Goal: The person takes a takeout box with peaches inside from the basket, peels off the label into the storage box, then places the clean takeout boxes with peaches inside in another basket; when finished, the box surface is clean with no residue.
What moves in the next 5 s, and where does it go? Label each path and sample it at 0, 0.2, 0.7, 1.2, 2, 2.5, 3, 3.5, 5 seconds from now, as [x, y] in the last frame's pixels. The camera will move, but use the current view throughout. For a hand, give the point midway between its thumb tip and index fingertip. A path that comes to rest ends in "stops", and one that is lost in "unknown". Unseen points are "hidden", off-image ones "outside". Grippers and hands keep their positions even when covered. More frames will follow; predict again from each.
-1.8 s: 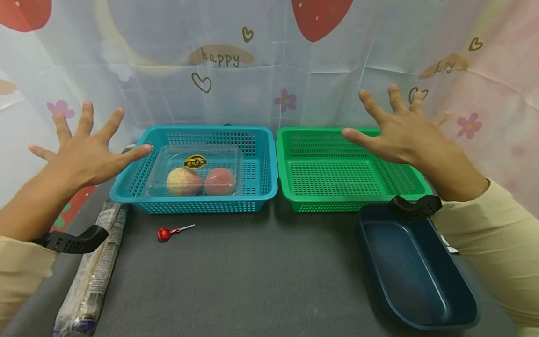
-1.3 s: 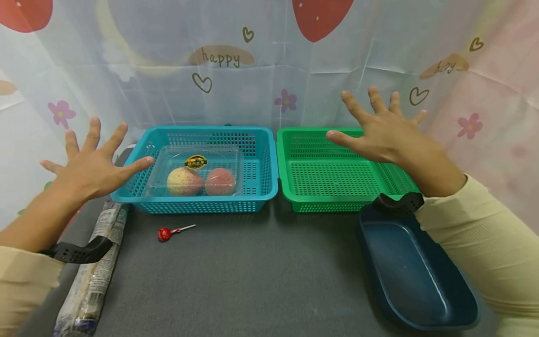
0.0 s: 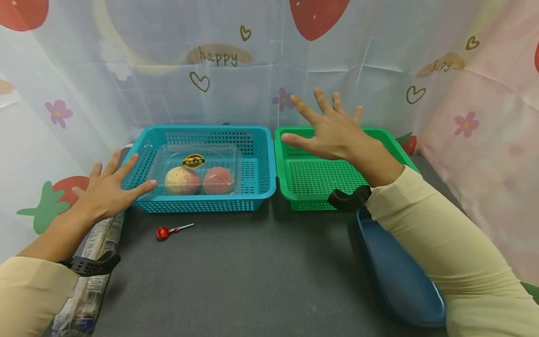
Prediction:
clear plastic takeout box with two peaches: [194, 171] [194, 171] [194, 171] [194, 171] [194, 171] [194, 171] [194, 171] [194, 171] [204, 159]
black and yellow sticker label: [194, 161] [194, 161] [194, 161] [194, 161] [194, 161] [194, 161] [194, 161] [194, 161] [205, 147]

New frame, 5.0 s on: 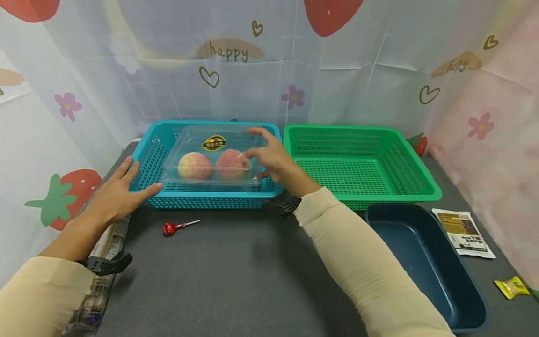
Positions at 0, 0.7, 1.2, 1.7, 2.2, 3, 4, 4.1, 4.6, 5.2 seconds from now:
clear plastic takeout box with two peaches: [212, 155] [228, 153] [246, 159] [263, 184] [278, 227] [284, 252] stops
black and yellow sticker label: [214, 143] [230, 140] [247, 143] [264, 167] [279, 209] [283, 238] stops
right hand: [244, 144] [265, 139] [288, 144] [310, 166] [323, 207] [320, 232] stops

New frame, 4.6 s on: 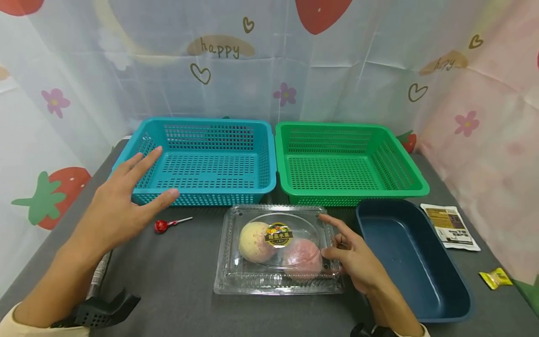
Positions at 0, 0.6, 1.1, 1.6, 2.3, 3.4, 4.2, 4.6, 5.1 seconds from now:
black and yellow sticker label: [279, 235] [278, 235] [279, 236] [278, 235] [278, 235] [278, 235] [277, 237] [278, 235] [293, 219]
left hand: [171, 171] [200, 201] [221, 216] [234, 222] [242, 226] stops
right hand: [313, 228] [314, 228] [314, 229] [314, 229] [314, 229] [275, 215] [273, 224] [273, 219] [289, 203]

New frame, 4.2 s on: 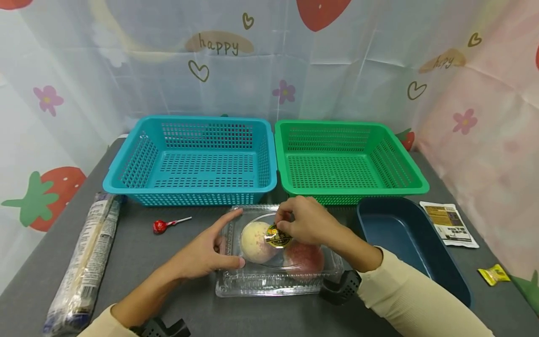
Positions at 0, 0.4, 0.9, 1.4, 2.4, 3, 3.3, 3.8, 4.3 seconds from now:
black and yellow sticker label: [278, 236] [279, 234] [294, 218] [322, 212] [386, 219] [389, 237] [389, 242] [384, 250] [384, 252]
right hand: [274, 223] [274, 218] [290, 202] [314, 196] [372, 202] [376, 221] [374, 227] [369, 234] [367, 233]

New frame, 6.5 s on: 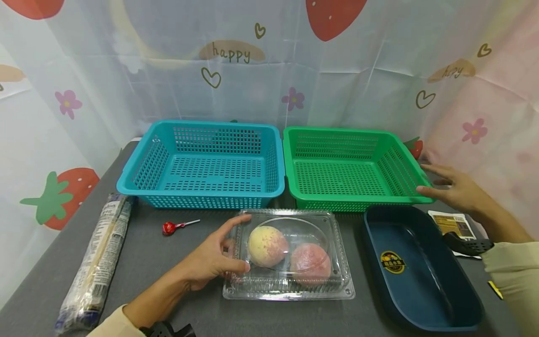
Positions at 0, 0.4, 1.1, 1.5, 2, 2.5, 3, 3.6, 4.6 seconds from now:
clear plastic takeout box with two peaches: [287, 255] [286, 254] [296, 250] [306, 220] [337, 177] [358, 142] [356, 145] [354, 164] [354, 171]
left hand: [248, 236] [247, 235] [249, 226] [253, 196] [279, 158] [305, 127] [310, 132] [314, 149] [320, 155]
right hand: [406, 176] [402, 184] stops

